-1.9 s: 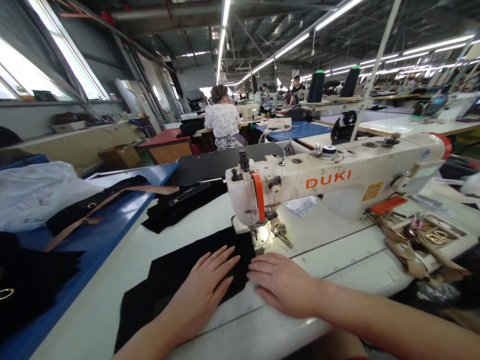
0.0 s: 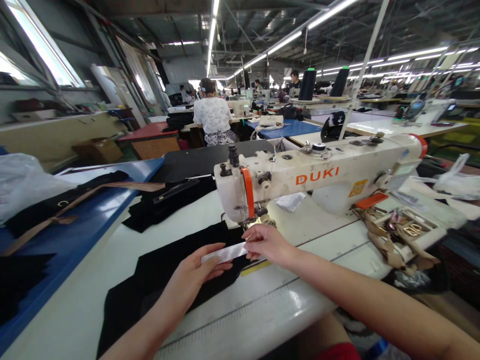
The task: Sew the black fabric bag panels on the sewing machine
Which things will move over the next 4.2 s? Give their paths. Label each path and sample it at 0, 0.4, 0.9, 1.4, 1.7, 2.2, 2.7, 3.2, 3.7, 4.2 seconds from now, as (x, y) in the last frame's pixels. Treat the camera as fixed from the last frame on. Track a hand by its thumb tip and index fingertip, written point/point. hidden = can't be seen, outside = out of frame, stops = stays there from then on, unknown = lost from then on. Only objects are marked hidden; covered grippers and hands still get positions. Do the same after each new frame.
black fabric bag panel: (169, 282) (168, 282) (171, 281) (177, 278) (176, 277) (177, 277) (184, 271) (186, 267) (186, 264) (184, 262)
white satin label: (223, 254) (241, 244) (241, 241) (243, 241) (244, 241) (243, 241) (230, 240) (229, 238) (229, 238) (239, 229)
left hand: (220, 252)/(223, 247) (239, 256)/(245, 252) (238, 247)/(244, 248) (240, 248)/(245, 249) (240, 249)/(246, 248) (239, 254)/(245, 246) (244, 252)/(248, 241) (245, 252)/(249, 238) (244, 251)/(248, 238) (240, 250)/(243, 235)
right hand: (241, 248)/(241, 240) (240, 245)/(241, 239) (250, 275)/(243, 272) (252, 274)/(244, 270) (252, 273)/(245, 271) (250, 248)/(250, 250) (252, 243)/(254, 246) stops

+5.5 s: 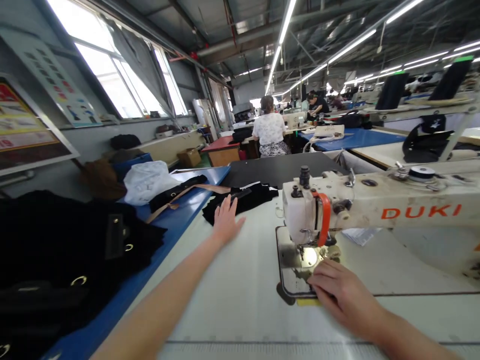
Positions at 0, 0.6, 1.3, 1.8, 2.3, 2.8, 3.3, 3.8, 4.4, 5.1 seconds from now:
black fabric bag panel: (120, 240) (107, 247) (188, 275) (257, 297) (243, 303) (239, 306) (236, 279) (240, 271) (236, 285) (236, 285)
black fabric bag panel: hidden hidden (102, 245) (102, 245) (114, 239) (168, 253) stops
white satin label: hidden hidden hidden hidden hidden hidden hidden hidden (298, 289) (283, 275)
left hand: (241, 218)/(234, 200) (135, 275)/(139, 277) (208, 290)/(213, 292) (216, 276)/(224, 253) (91, 231)/(80, 236) (227, 290)/(234, 262) (271, 288)/(277, 263) (273, 287)/(278, 262) (309, 291)/(306, 275) (272, 272)/(275, 261)
right hand: (316, 285)/(309, 294) (315, 290)/(308, 296) (315, 288)/(310, 298) (295, 337)/(277, 309) outside/(260, 326) (278, 336)/(265, 317) (371, 240)/(362, 237) (368, 230)/(368, 237) (311, 297)/(309, 302) (302, 275)/(300, 265)

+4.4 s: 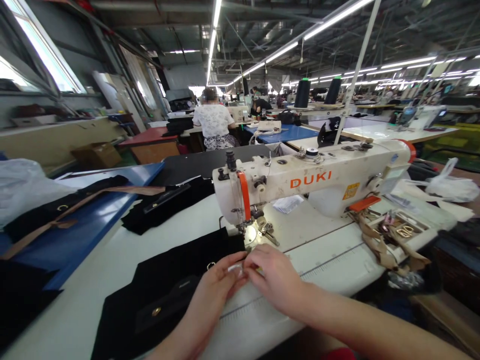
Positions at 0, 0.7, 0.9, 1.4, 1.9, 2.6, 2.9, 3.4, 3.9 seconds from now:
black fabric bag panel: (169, 290) (169, 290) (169, 290) (173, 285) (174, 285) (174, 286) (174, 285) (182, 273) (183, 270)
white satin label: (237, 268) (224, 261) (223, 259) (238, 250) (241, 249) (242, 249) (240, 249) (227, 241) (229, 240)
left hand: (245, 265)/(246, 254) (213, 262)/(217, 251) (216, 261)/(218, 246) (234, 254)/(240, 253) (237, 254)/(243, 255) (235, 256)/(243, 255) (237, 263)/(244, 254) (242, 254)/(247, 241) (242, 253)/(246, 240)
right hand: (248, 270)/(247, 275) (242, 255)/(240, 247) (237, 252)/(241, 247) (248, 246)/(243, 246) (251, 282)/(244, 279) (252, 272)/(246, 271) (249, 257)/(249, 257) (251, 244)/(252, 247) (251, 244)/(252, 246)

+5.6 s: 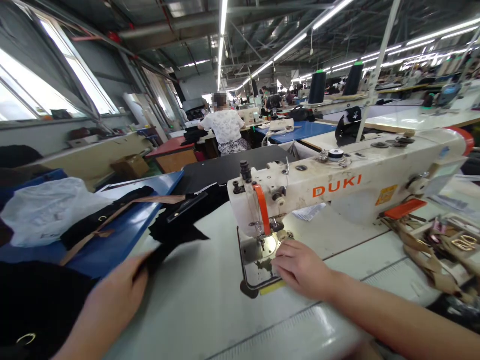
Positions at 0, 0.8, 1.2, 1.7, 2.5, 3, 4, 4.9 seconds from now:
black fabric bag panel: (171, 238) (187, 211) stops
black fabric bag panel: (34, 310) (34, 310) (34, 310) outside (187, 300) (193, 292) (198, 283) (188, 296)
white satin label: hidden hidden hidden hidden hidden hidden (325, 216) (246, 281)
left hand: (144, 271)/(156, 255) (204, 227)/(195, 213) (115, 320)/(112, 295) (26, 339)/(40, 338) (240, 303)/(237, 269) (249, 279)/(249, 251) (246, 292)/(246, 269) (248, 286)/(247, 271)
right hand: (277, 267)/(274, 273) (297, 219)/(301, 215) (303, 223)/(306, 211) (306, 222)/(302, 213) (328, 225)/(322, 222) (322, 221)/(321, 226) (334, 219)/(330, 223) (258, 276)/(262, 265)

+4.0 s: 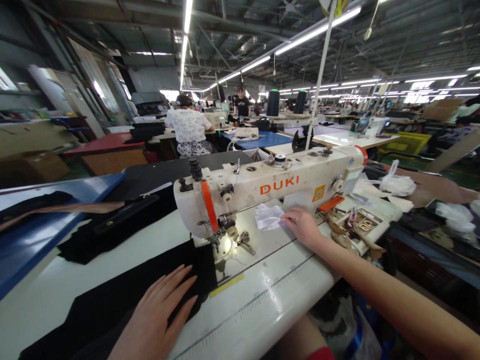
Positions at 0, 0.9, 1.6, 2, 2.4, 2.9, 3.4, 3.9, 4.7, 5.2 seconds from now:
black fabric bag panel: (127, 308) (109, 325) (110, 325) (114, 323) (117, 321) (119, 317) (124, 314) (130, 312) (140, 300) (142, 293)
white satin label: (277, 217) (192, 292) (204, 264) (207, 264) (208, 262) (209, 261) (208, 262) (196, 265) (198, 258) (198, 251)
left hand: (194, 305)/(196, 280) (194, 296)/(195, 281) (194, 277)/(206, 269) (199, 275)/(210, 273) (198, 274)/(210, 271) (200, 272)/(210, 270) (204, 275)/(211, 269) (213, 280)/(219, 264) (216, 272)/(219, 256) (216, 263)/(218, 249)
right hand: (284, 219)/(282, 223) (206, 283)/(213, 271) (215, 258)/(210, 253) (215, 303)/(210, 301) (217, 302)/(210, 298) (217, 302)/(211, 299) (218, 273)/(218, 272) (223, 268)/(227, 270) (225, 259)/(227, 262) (225, 258)/(228, 261)

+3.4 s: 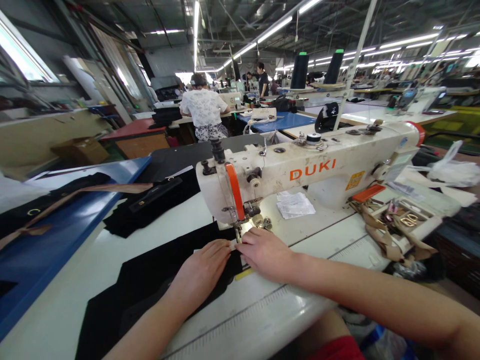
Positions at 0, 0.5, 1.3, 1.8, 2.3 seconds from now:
black fabric bag panel: (157, 288) (163, 286) (170, 277) (172, 271) (148, 306)
white satin label: (231, 244) (219, 246) (221, 240) (220, 233) (213, 253)
left hand: (228, 257)/(234, 251) (237, 262)/(241, 246) (239, 255)/(241, 239) (238, 246)/(239, 232) (220, 284)/(226, 258)
right hand: (241, 255)/(240, 254) (245, 251)/(249, 253) (247, 243)/(248, 245) (247, 242)/(250, 245) (251, 250)/(253, 257)

